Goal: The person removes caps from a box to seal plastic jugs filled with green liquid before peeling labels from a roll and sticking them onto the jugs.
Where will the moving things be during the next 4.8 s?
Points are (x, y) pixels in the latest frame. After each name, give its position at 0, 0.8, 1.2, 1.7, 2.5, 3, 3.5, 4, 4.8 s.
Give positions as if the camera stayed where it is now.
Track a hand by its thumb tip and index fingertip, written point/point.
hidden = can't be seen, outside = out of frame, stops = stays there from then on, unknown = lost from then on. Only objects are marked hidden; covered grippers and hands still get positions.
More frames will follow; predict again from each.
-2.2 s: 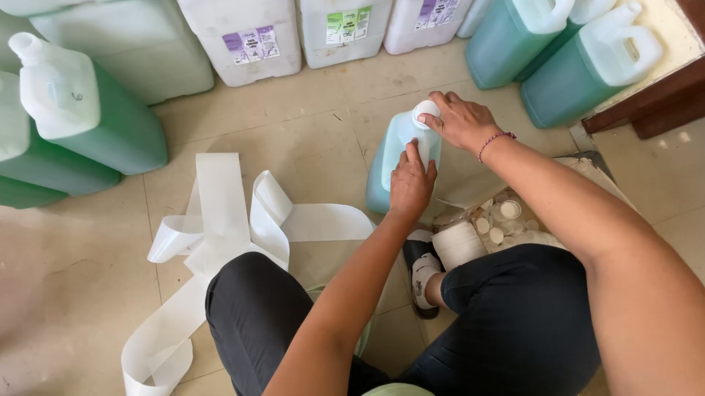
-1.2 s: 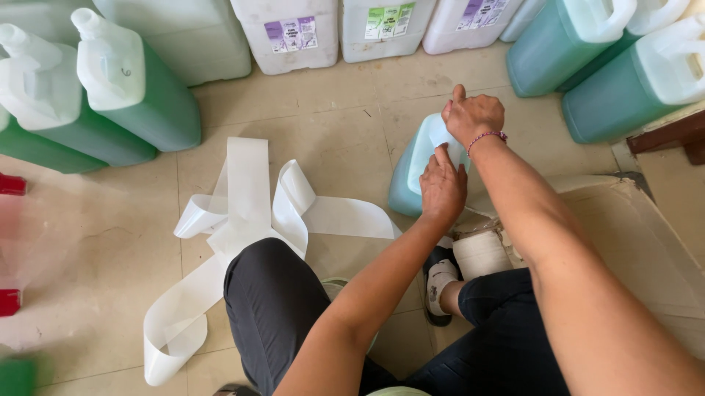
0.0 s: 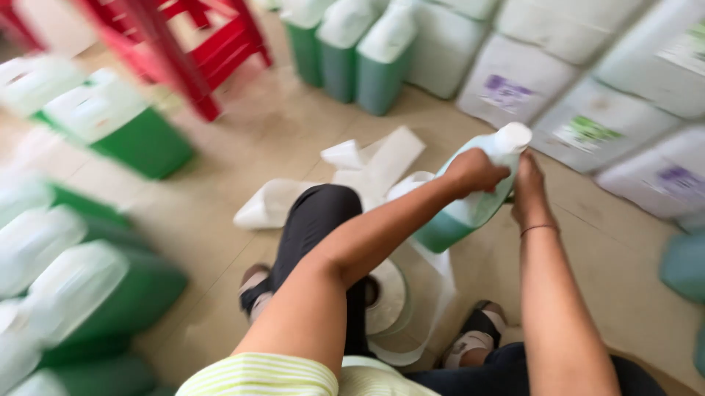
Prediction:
capped plastic jug of green liquid: (468, 192) (58, 338) outside outside outside outside outside hidden hidden
left hand: (506, 173)/(491, 184) (111, 283)/(118, 295) outside outside outside outside outside (267, 260)/(277, 222) (580, 356)/(553, 323)
right hand: (530, 150)/(514, 149) (120, 209)/(137, 220) outside/(101, 395) outside outside outside outside (306, 201)/(296, 189) outside

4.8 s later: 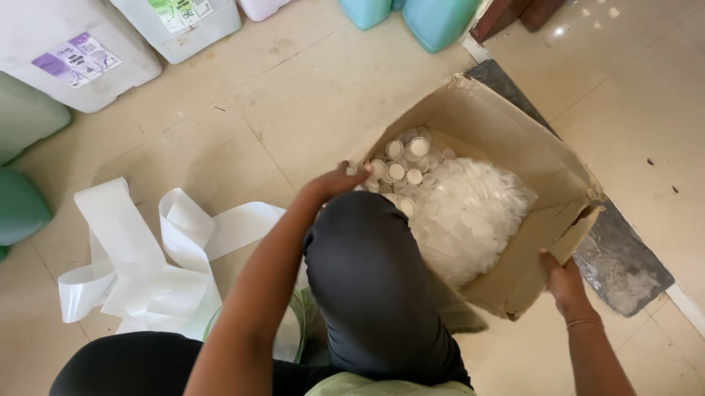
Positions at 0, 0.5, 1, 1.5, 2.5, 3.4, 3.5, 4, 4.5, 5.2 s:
cardboard box of caps: (476, 192) (475, 174) (420, 171) (393, 141) (392, 134) (386, 132) (389, 122) (396, 129) stops
roll of green labels: (275, 330) (275, 330) (249, 367) (248, 352) (191, 266) stops
open plastic jug of green liquid: (367, 11) (367, 11) (367, 11) (367, 11) (367, 11) (367, 11) (367, 11) (367, 11) (367, 11) outside
left hand: (372, 171)/(344, 162) (345, 135)/(335, 105) (237, 359)/(247, 316) (243, 331)/(257, 307) (289, 279)/(267, 270) (94, 236)/(97, 228) (87, 238)/(93, 231) (111, 219)/(122, 218) (128, 231)/(128, 221) (252, 111)/(254, 103)
right hand: (548, 248)/(552, 244) (507, 223)/(506, 222) (476, 241)/(475, 225) (472, 176)/(477, 179) (452, 162)/(472, 155) (454, 167)/(463, 147) (457, 148)/(472, 122) (326, 61)/(322, 40) outside outside

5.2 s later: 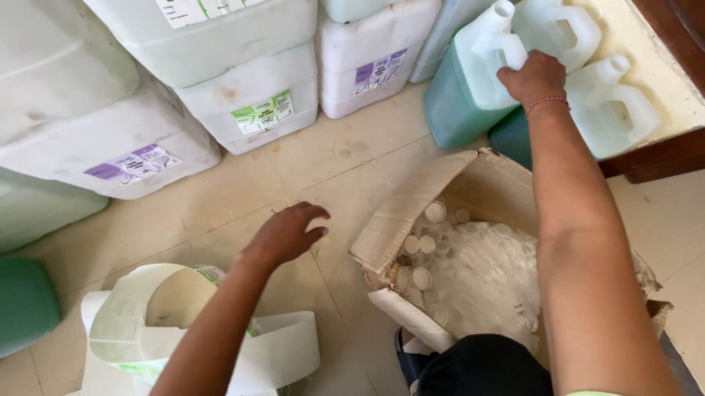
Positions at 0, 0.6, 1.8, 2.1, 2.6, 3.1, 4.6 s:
cardboard box of caps: (496, 264) (496, 264) (496, 264) (496, 264) (496, 264) (497, 266) (476, 272)
open plastic jug of green liquid: (474, 79) (394, 139) (217, 240) (215, 241) (185, 239) stops
open plastic jug of green liquid: (595, 116) (595, 116) (595, 116) (583, 126) (558, 126) (502, 108) (301, 191)
left hand: (322, 232)/(323, 219) (236, 276)/(235, 258) (188, 251)/(168, 226) (160, 254)/(150, 223) (284, 269)/(276, 235) (393, 296)/(419, 247) (274, 212)/(260, 170)
right hand: (501, 74)/(524, 69) (391, 138)/(410, 136) (571, 110)/(584, 99) (619, 131)/(657, 118) (550, 136)/(566, 134) (502, 104)/(515, 111) (538, 69)/(555, 62)

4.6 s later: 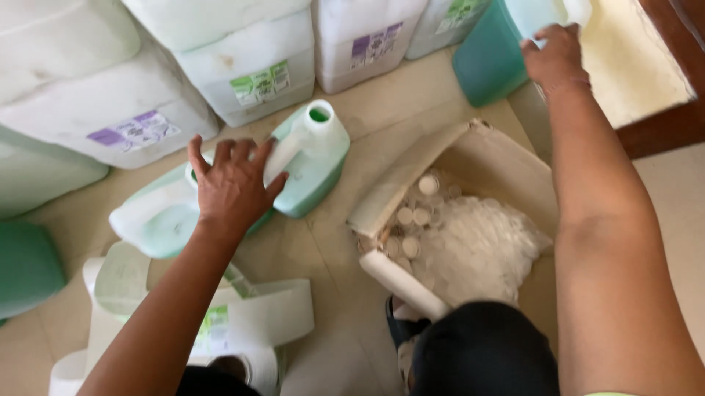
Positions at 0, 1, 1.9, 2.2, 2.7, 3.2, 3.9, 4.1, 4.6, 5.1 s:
cardboard box of caps: (468, 236) (468, 236) (489, 236) (476, 250) (497, 245) (474, 243) (529, 239) (538, 241) (536, 249) (508, 213)
open plastic jug of green liquid: (305, 160) (305, 164) (289, 157) stops
open plastic jug of green liquid: (509, 46) (481, 61) (398, 126) (381, 127) stops
left hand: (280, 180)/(266, 140) (273, 174)/(288, 133) (393, 238)/(351, 216) (401, 245)/(362, 222) (391, 260)/(367, 232) (388, 273)/(354, 236) (437, 259)/(417, 227) (437, 259)/(412, 223) (432, 255)/(403, 223) (349, 279)/(325, 246)
right hand: (523, 42)/(538, 36) (481, 61)/(507, 46) (401, 90)/(399, 104) (450, 117)/(458, 129) (497, 206)/(501, 197) (564, 237)/(575, 222) (611, 212)/(631, 199) (522, 196)/(523, 191) (444, 220)/(443, 218) (456, 218)/(449, 210)

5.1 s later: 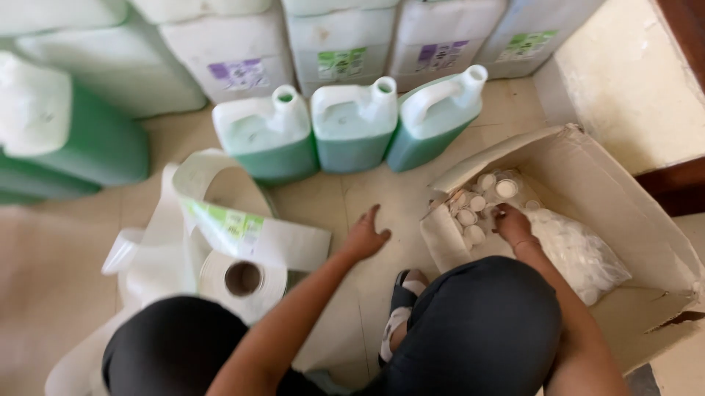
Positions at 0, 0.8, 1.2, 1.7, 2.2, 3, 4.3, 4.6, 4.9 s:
small translucent plug cap: hidden (308, 204) (293, 136) (278, 90) (273, 98) hidden (289, 105) stops
small translucent plug cap: hidden (303, 199) (231, 151) hidden hidden (270, 80) (379, 85) (386, 98) (390, 92)
left hand: (389, 233)/(375, 204) (307, 210)/(291, 163) (236, 149)/(246, 160) (244, 126)/(249, 128) (267, 106)/(266, 99) (278, 76)/(266, 76) (379, 90)/(373, 91) (386, 101)/(378, 100) (381, 94)/(378, 92)
right hand: (496, 213)/(491, 206) (308, 193)/(288, 190) (293, 130)/(286, 116) (286, 87)/(283, 81) (289, 97)/(287, 93) (276, 106)/(269, 79) (388, 89)/(384, 88) (391, 99)/(392, 94) (434, 98)/(435, 90)

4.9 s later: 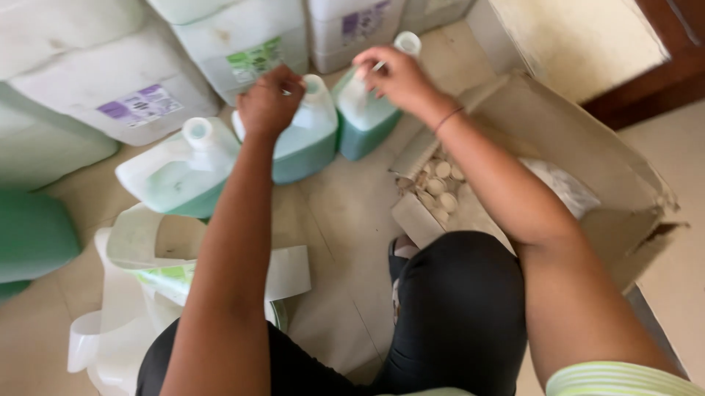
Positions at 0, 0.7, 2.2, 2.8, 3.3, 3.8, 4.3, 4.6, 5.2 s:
left hand: (301, 85)/(297, 84) (441, 201)/(438, 197) (438, 201)/(435, 201) (412, 106)/(412, 78) (395, 33)/(391, 28) (408, 43)/(404, 36) (410, 43)/(404, 36) (405, 37)/(399, 36) (402, 32)/(400, 22)
right hand: (360, 74)/(357, 65) (452, 157)/(447, 140) (412, 38)/(412, 31) (404, 30)/(399, 23) (409, 23)/(408, 24) (418, 38)/(422, 36) (424, 35)/(420, 36) (416, 33)/(413, 34) (418, 27)/(413, 29)

